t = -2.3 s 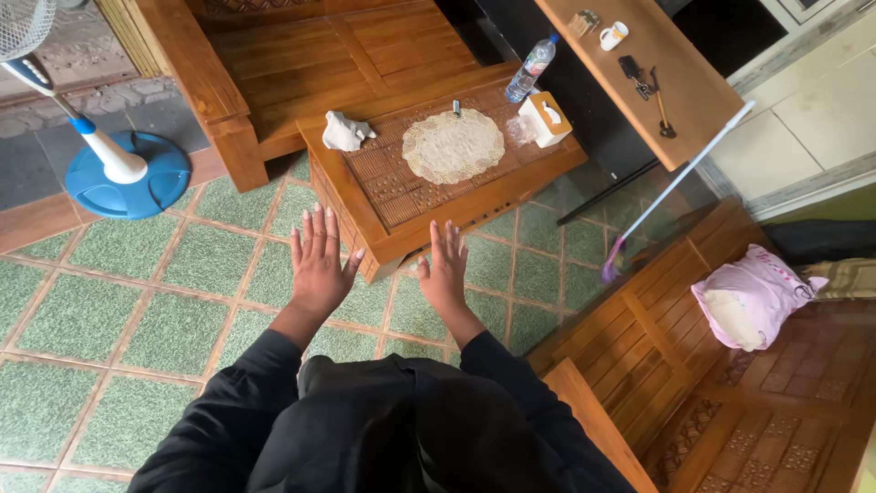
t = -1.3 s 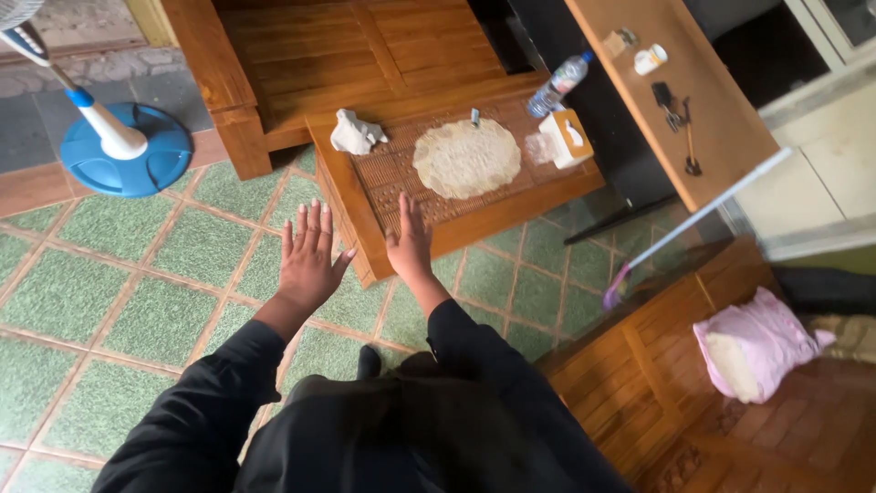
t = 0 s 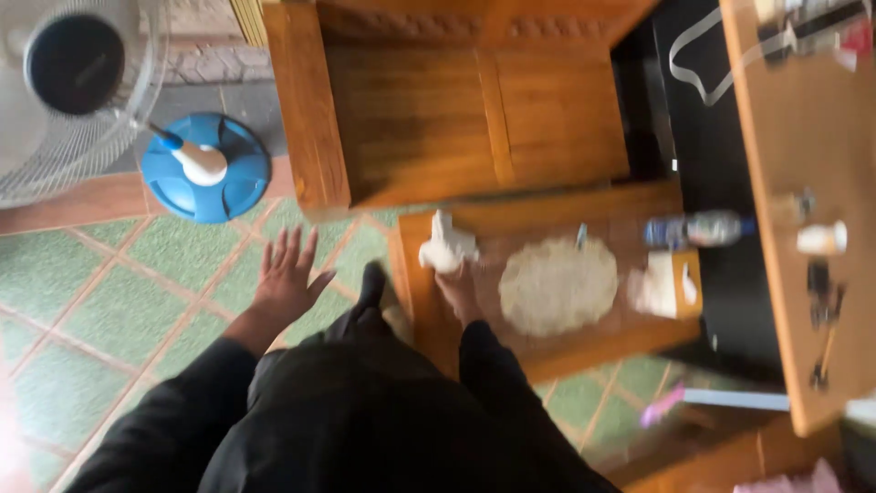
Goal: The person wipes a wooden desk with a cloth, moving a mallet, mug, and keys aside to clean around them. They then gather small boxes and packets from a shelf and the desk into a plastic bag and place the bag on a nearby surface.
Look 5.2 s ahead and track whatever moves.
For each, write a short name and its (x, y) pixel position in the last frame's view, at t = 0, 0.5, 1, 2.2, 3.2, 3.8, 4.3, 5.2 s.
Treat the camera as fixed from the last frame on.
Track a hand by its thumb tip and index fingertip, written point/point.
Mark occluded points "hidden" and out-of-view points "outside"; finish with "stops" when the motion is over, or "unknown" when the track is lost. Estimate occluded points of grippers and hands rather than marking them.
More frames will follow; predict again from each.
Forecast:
off-white cleaning cloth: (446, 245) (439, 234) (321, 175) (312, 136) (410, 221) (431, 396) (429, 381) (535, 483)
left hand: (331, 275)/(311, 231) (324, 190)/(300, 164) (277, 126)/(251, 113) (297, 153)/(260, 138) (313, 244)/(318, 214) (395, 334)/(403, 312) (398, 376)/(404, 355) (552, 432)/(553, 415)
right hand: (433, 270)/(460, 250) (419, 219)/(433, 203) (324, 182)/(309, 168) (317, 141)/(302, 134) (408, 230)/(414, 216) (434, 411)/(445, 394) (438, 401)/(446, 394) outside

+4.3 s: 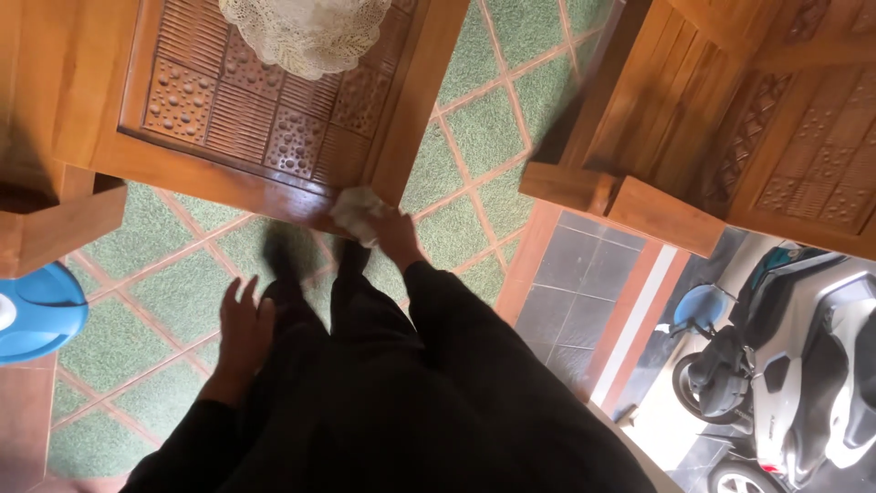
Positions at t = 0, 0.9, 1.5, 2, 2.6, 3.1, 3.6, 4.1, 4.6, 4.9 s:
off-white cleaning cloth: (359, 214) (544, 174) (703, 74) outside outside outside outside outside outside outside
left hand: (269, 302)/(253, 278) (449, 165)/(439, 142) (609, 33)/(588, 8) outside outside outside outside outside outside outside
right hand: (371, 230)/(371, 214) (561, 180)/(552, 171) (724, 65)/(723, 63) outside outside outside outside outside outside outside

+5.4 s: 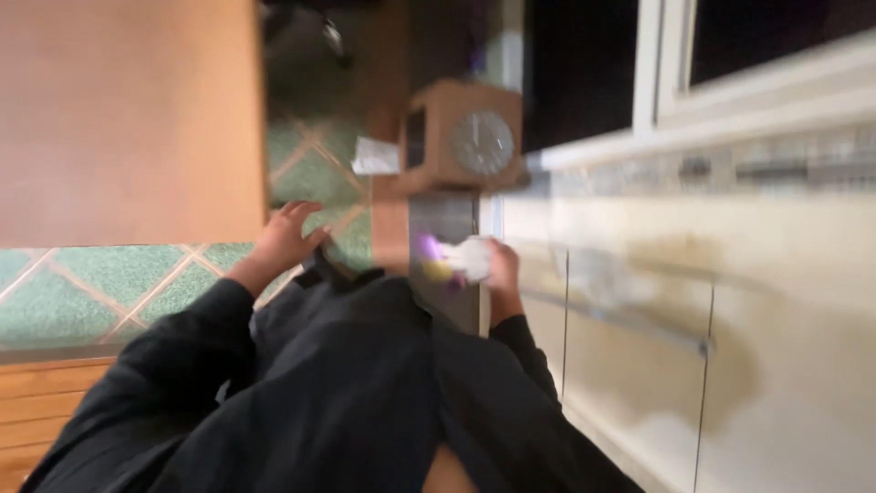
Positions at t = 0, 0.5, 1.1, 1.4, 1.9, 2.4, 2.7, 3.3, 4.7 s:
off-white cleaning cloth: (471, 257) (222, 154) (146, 134) outside (185, 119) outside outside outside outside
left hand: (326, 227)/(318, 202) (136, 193)/(118, 182) (77, 178)/(27, 208) (59, 175)/(18, 205) (57, 180)/(13, 209) (16, 160)/outside outside outside outside
right hand: (490, 236)/(484, 238) (218, 114)/(215, 103) (149, 158)/(100, 129) outside (197, 124)/(160, 115) outside outside outside outside

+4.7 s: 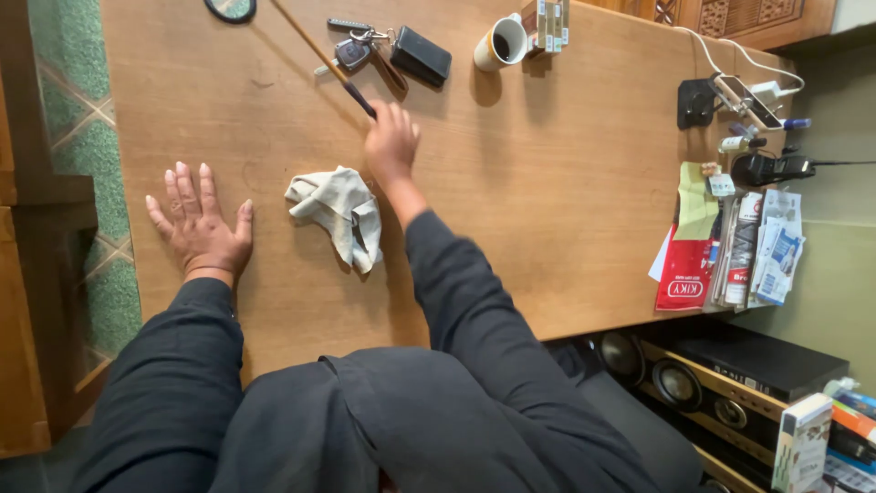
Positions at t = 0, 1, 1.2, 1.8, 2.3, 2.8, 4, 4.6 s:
off-white cleaning cloth: (338, 210) (324, 198) (313, 167) (330, 15) (298, 97) (223, 124) (289, 41) (307, 43)
small mallet with long wooden handle: (318, 52) (541, 185) stops
car keys with black pouch: (390, 53) (390, 53) (390, 53) (439, 41) (449, 49) stops
left hand: (248, 204)/(201, 166) (246, 202)/(200, 163) (246, 204)/(200, 166) (245, 203)/(200, 164) (233, 202)/(203, 166) (228, 202)/(177, 172) stops
right hand: (373, 123)/(371, 106) (331, 248)/(333, 216) (304, 204)/(293, 177) (331, 46)/(320, 21) (311, 121)/(301, 102) (256, 150)/(224, 122) (305, 79)/(291, 39) (311, 72)/(300, 43)

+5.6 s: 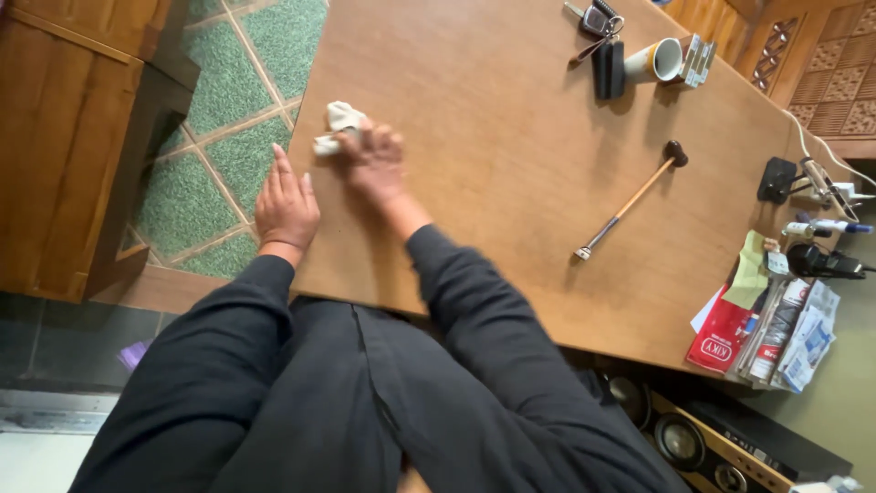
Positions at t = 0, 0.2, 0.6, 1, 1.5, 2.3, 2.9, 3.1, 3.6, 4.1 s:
off-white cleaning cloth: (341, 127) (468, 87) (350, 96) (512, 21) (342, 87) (467, 167) (271, 223) (368, 230) (425, 245) (516, 277)
left hand: (306, 176)/(273, 144) (315, 178)/(277, 144) (326, 183)/(288, 138) (324, 181)/(286, 139) (325, 184)/(287, 143) (308, 179)/(280, 144) (242, 253)/(232, 222) (246, 266)/(233, 231) (313, 300)/(305, 255) (436, 263)/(441, 221)
right hand: (360, 167)/(345, 138) (468, 112)/(475, 94) (362, 119)/(363, 92) (511, 34)/(518, 11) (372, 105)/(357, 79) (469, 188)/(473, 171) (289, 276)/(270, 255) (370, 270)/(377, 255) (424, 273)/(429, 268) (528, 301)/(538, 289)

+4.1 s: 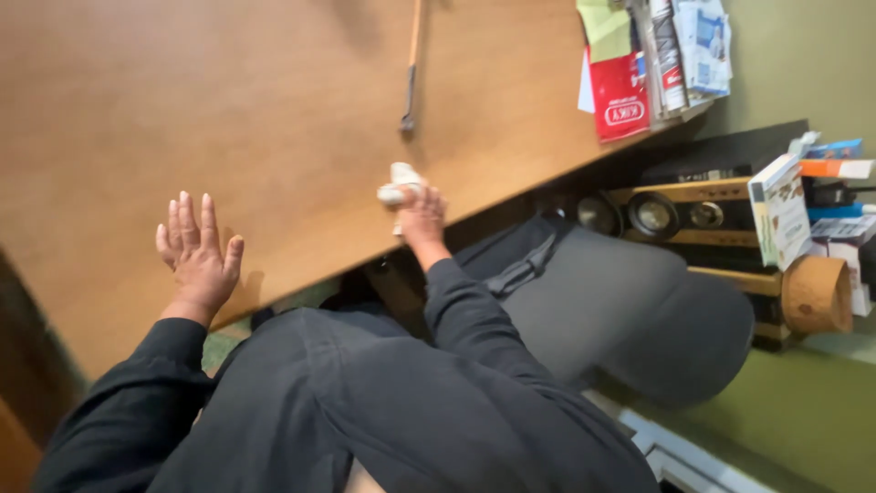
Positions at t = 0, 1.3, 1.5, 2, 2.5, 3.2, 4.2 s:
off-white cleaning cloth: (402, 188) (435, 130) stops
small red-brown cigarette pack: outside outside outside outside (621, 53) (578, 93) (356, 292)
small red-brown cigarette pack: outside outside outside outside (628, 57) (621, 59) (621, 59)
small red-brown cigarette pack: outside outside outside outside (642, 59) (630, 90) (630, 90)
left hand: (239, 238)/(206, 198) (322, 55)/(287, 18) (323, 56)/(286, 19) (328, 56)/(290, 20) (345, 51)/(298, 15) (345, 54)/(299, 17) (223, 226)/(192, 179)
right hand: (404, 202)/(404, 185) outside outside outside (617, 69)/(610, 70) (582, 101)/(573, 98) (358, 286)/(359, 288)

